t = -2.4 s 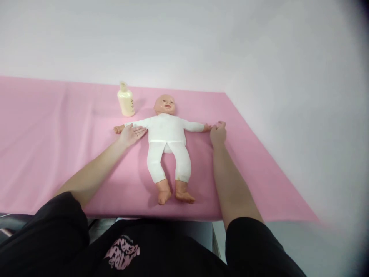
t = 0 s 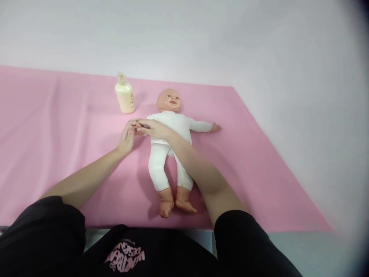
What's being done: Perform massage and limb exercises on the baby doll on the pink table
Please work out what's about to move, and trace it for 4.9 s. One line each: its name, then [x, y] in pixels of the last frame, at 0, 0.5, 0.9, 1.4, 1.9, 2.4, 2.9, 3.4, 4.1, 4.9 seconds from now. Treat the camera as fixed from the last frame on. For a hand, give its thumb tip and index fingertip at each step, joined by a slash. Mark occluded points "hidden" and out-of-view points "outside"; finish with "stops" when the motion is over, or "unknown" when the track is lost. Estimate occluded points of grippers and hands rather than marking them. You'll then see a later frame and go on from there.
left hand: [133, 123]/[139, 127] [135, 130]/[140, 122] [136, 133]/[140, 121] [143, 131]/[142, 120] [135, 127]/[140, 120] [136, 125]/[140, 121] [148, 135]/[144, 120] [141, 133]/[145, 120] [147, 140]/[138, 117] [146, 136]/[140, 116]

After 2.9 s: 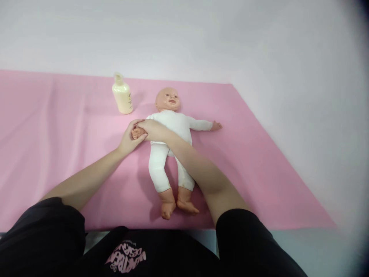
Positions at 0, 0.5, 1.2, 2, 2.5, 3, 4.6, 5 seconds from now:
left hand: [147, 135]/[143, 121] [140, 134]/[144, 120] [146, 141]/[136, 117] [146, 137]/[139, 117] [147, 137]/[141, 119] [149, 138]/[145, 121] unknown
right hand: [136, 135]/[135, 136] [135, 137]/[139, 135] [140, 133]/[138, 131] [138, 127]/[137, 127] [133, 134]/[135, 135] [132, 125]/[138, 135] [145, 137]/[136, 130] [158, 170]/[150, 162]

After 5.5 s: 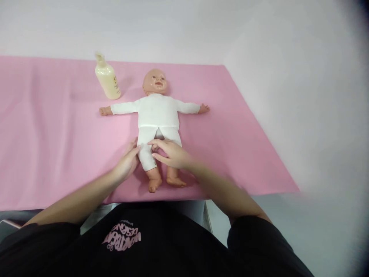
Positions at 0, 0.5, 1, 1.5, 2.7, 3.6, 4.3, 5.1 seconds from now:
left hand: [140, 141]/[142, 134] [151, 168]/[162, 159] [151, 180]/[163, 165] unknown
right hand: [152, 154]/[147, 146] [156, 200]/[142, 174] [152, 197]/[149, 185] [151, 192]/[142, 176] [153, 185]/[146, 174] [154, 186]/[147, 176] [152, 190]/[164, 180] [153, 191]/[166, 180]

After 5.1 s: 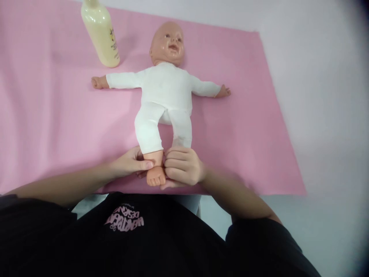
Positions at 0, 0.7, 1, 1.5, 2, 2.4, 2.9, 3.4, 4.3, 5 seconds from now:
left hand: [157, 165]/[151, 168] [153, 172]/[159, 165] [148, 170]/[156, 163] [140, 135]/[151, 153] [149, 135]/[154, 142] [147, 145]/[140, 119] [155, 181]/[160, 179] [153, 185]/[166, 175] [154, 169]/[165, 171] [142, 145]/[174, 150]
right hand: [155, 189]/[170, 175] [154, 184]/[172, 181] [166, 196]/[172, 182] [159, 172]/[169, 162] [162, 161]/[173, 154] [172, 153]/[175, 153] [180, 142]/[175, 151] [170, 155]/[166, 147] [161, 171]/[172, 158] [169, 179]/[159, 170]

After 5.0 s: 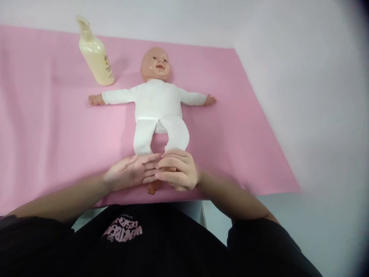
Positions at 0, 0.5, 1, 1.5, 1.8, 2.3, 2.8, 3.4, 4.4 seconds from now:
right hand: [163, 185]/[154, 178] [156, 174]/[153, 159] [154, 190]/[150, 178] [151, 173]/[151, 164] [157, 178]/[154, 172] [152, 177]/[148, 169] [148, 170]/[143, 173] [152, 174]/[149, 161] [164, 177]/[160, 169]

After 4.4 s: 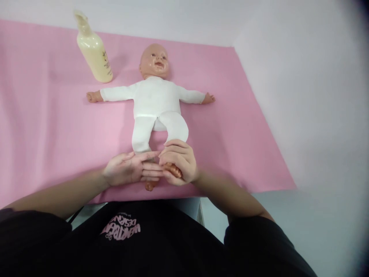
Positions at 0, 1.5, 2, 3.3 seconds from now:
left hand: [136, 152]/[164, 156] [134, 150]/[162, 154] [134, 155]/[164, 158] [129, 168]/[168, 176]
right hand: [162, 173]/[158, 166] [184, 179]/[162, 166] [185, 147]/[166, 148] [160, 140]/[160, 144]

